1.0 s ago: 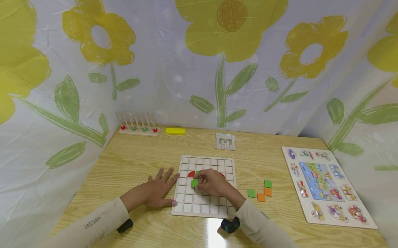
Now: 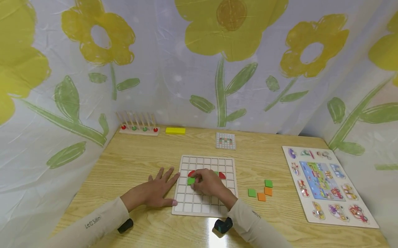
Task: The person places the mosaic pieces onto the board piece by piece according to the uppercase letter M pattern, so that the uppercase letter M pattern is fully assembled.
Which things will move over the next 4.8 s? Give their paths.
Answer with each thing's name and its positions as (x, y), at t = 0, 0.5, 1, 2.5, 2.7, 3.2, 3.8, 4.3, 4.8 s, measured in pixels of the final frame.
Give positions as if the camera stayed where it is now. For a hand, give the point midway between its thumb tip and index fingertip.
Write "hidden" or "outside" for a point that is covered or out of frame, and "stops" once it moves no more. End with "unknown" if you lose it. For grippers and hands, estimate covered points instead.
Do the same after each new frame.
right hand: (187, 181) (186, 182) (186, 181) (224, 181) (230, 184) (244, 189) (253, 193) (252, 194) (251, 195)

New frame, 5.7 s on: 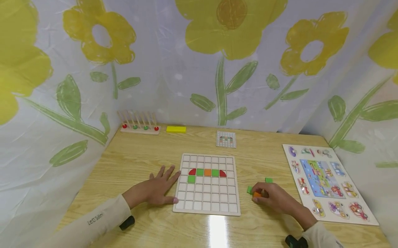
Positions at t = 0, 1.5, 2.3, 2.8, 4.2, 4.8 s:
orange square mosaic tile: (257, 195) (217, 188) (208, 185) (201, 186) (192, 186) (191, 187)
right hand: (246, 195) (209, 189) (201, 185) (196, 187) (187, 186) (186, 188)

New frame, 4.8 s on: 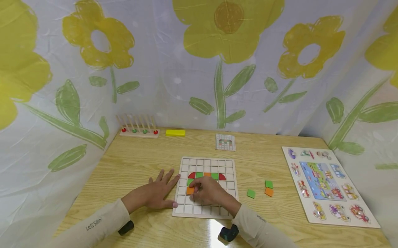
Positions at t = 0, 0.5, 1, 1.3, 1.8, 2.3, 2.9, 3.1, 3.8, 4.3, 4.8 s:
right hand: (186, 192) (187, 191) (188, 188) (196, 184) (218, 183) (237, 186) (244, 190) (244, 190) (243, 191) (240, 191) (237, 190)

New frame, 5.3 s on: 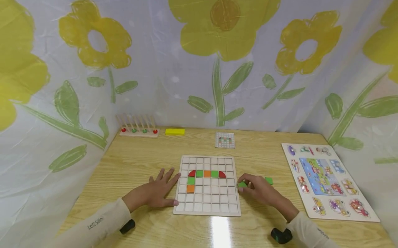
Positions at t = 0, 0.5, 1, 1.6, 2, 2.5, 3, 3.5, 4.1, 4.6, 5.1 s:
green square mosaic tile: (242, 185) (234, 184) (227, 185) (219, 183) (214, 183) (210, 182) (207, 181) stops
right hand: (232, 185) (225, 185) (218, 185) (213, 183) (208, 183) (204, 182) (202, 181) (201, 181) (202, 181) (203, 181) (215, 175)

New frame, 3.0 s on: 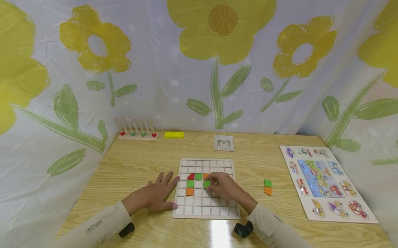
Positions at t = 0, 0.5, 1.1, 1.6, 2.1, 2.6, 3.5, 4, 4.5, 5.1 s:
right hand: (201, 183) (200, 184) (201, 184) (202, 183) (214, 177) (236, 175) (261, 177) (260, 180) (258, 180) (256, 177)

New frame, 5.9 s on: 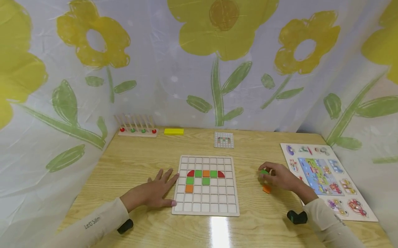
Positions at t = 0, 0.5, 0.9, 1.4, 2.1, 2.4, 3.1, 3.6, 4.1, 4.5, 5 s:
green square mosaic tile: (264, 172) (259, 174) (254, 175) (248, 177) (238, 178) (234, 180) (226, 182) (222, 182) stops
right hand: (253, 172) (250, 174) (246, 174) (242, 174) (233, 177) (229, 179) (220, 181) (216, 181) (216, 182) (220, 180) (237, 174)

